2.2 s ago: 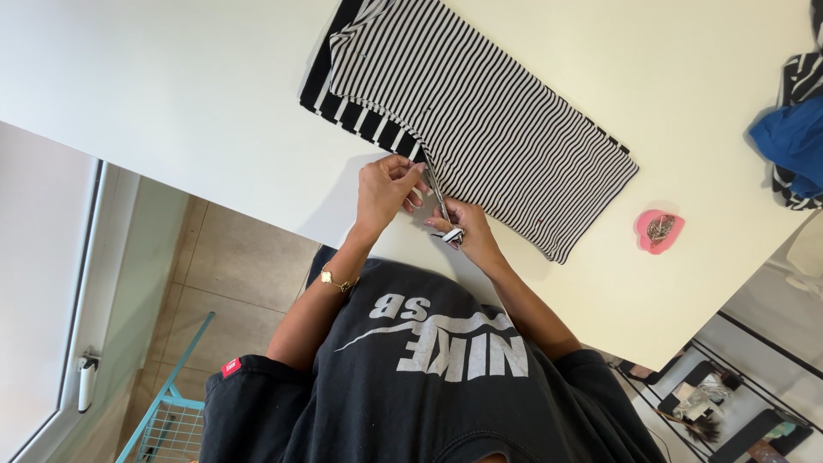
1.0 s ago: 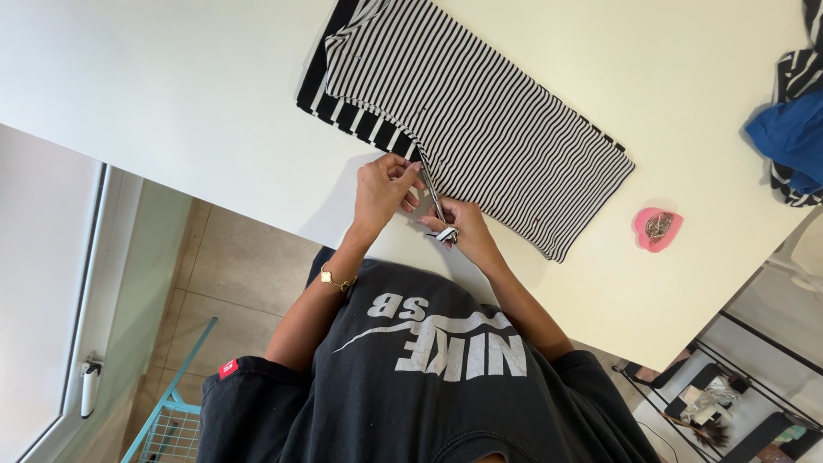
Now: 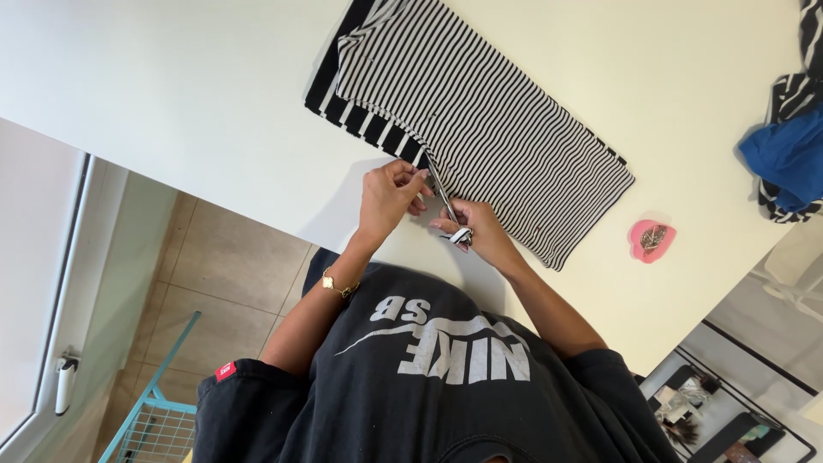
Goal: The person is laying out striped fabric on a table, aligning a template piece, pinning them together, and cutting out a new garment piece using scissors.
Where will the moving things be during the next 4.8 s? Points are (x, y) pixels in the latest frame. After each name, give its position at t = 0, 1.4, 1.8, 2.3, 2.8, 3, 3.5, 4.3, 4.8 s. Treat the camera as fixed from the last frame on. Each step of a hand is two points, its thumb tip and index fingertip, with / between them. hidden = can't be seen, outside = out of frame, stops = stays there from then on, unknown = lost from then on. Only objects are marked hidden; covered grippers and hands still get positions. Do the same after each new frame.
metal scissors: (446, 202) (450, 209) (449, 204) (450, 208) (447, 200) (445, 199) (445, 197) (448, 181) (450, 172)
left hand: (425, 174)/(424, 180) (416, 150)/(417, 152) (410, 150)/(412, 145) (415, 156)/(421, 162) (420, 157)/(421, 158) (419, 159)/(419, 162) stops
right hand: (432, 222)/(444, 226) (451, 228)/(454, 242) (447, 220)/(450, 234) (447, 225)/(449, 237) (443, 217)/(444, 228) (436, 217)/(440, 223) (433, 220)/(444, 224) (436, 205)/(449, 206) (437, 198)/(453, 197)

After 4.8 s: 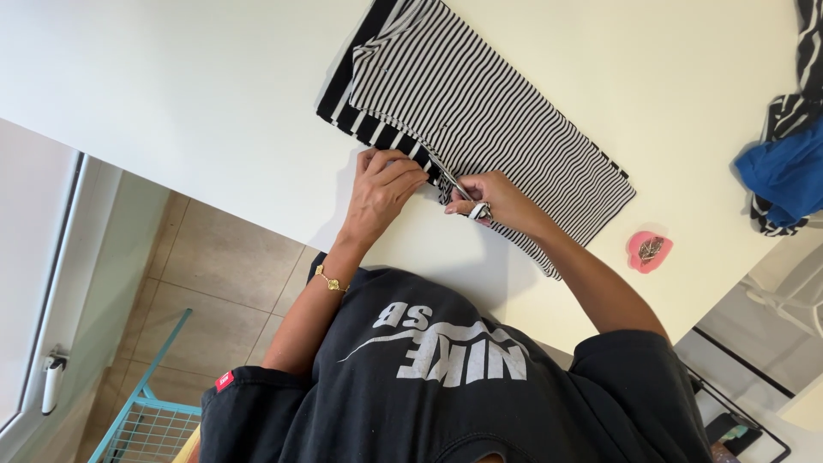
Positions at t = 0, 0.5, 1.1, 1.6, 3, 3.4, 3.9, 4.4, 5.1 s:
metal scissors: (458, 186) (455, 177) (448, 163) (435, 152) (395, 132) (382, 125) (372, 120) (360, 118) (496, 155)
curved black scrap with white stripes: hidden hidden hidden hidden hidden hidden hidden (369, 127) (301, 159)
left hand: (425, 178)/(424, 178) (423, 176)/(423, 176) (420, 174)/(420, 175) (419, 174)/(418, 175) (416, 176)/(415, 179) (417, 176)/(417, 178) (417, 176)/(418, 178) (416, 177)/(419, 177) (244, 168)/(243, 166)
right hand: (444, 212)/(459, 211) (443, 205)/(461, 201) (437, 193)/(458, 186) (428, 185)/(449, 176) (393, 167)/(417, 157) (381, 162)/(404, 152) (369, 150)/(396, 144) (360, 149)/(383, 143) (468, 184)/(479, 181)

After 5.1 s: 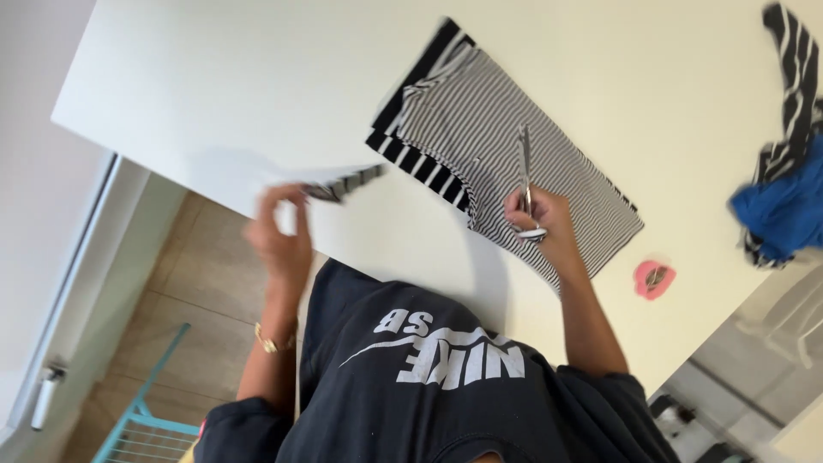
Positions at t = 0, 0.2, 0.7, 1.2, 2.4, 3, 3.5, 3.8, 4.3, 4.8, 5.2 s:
metal scissors: (526, 189) (520, 225) (535, 245) (516, 248) (473, 255) (483, 258) (483, 246) (482, 243) (485, 241) (488, 238) (487, 230)
curved black scrap with white stripes: (342, 184) (258, 117) (251, 80) stops
left hand: (301, 192)/(303, 191) (251, 113)/(245, 99) (390, 153)/(397, 111) (457, 229)/(468, 217) (468, 214)/(470, 210) (479, 209)/(478, 211) stops
right hand: (500, 213)/(509, 211) (499, 240)/(501, 242) (529, 238)/(553, 221) (516, 235)/(539, 220) (454, 272)/(457, 262) (469, 277)/(468, 269) (465, 263)/(469, 258) (465, 262)/(471, 261) (468, 261)/(475, 258) (471, 257)/(478, 254) (472, 254)/(479, 249)

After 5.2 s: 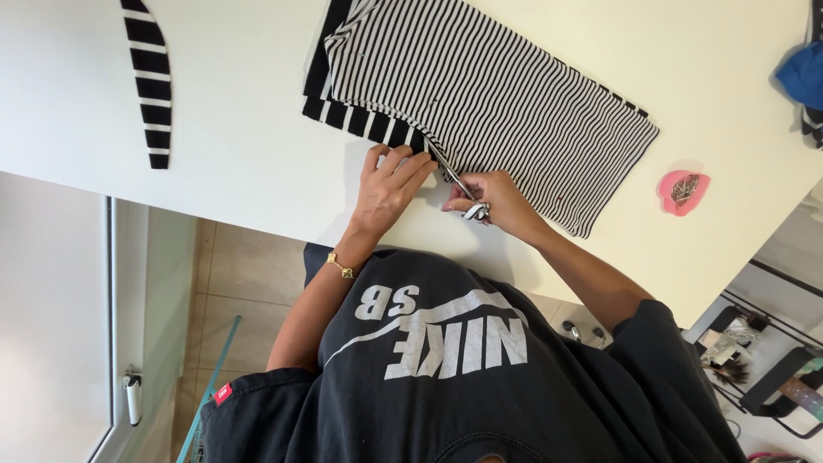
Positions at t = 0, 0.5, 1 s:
metal scissors: (458, 181) (460, 173) (461, 162)
right hand: (446, 211)/(454, 204) (447, 203)/(454, 196) (451, 197)/(461, 186)

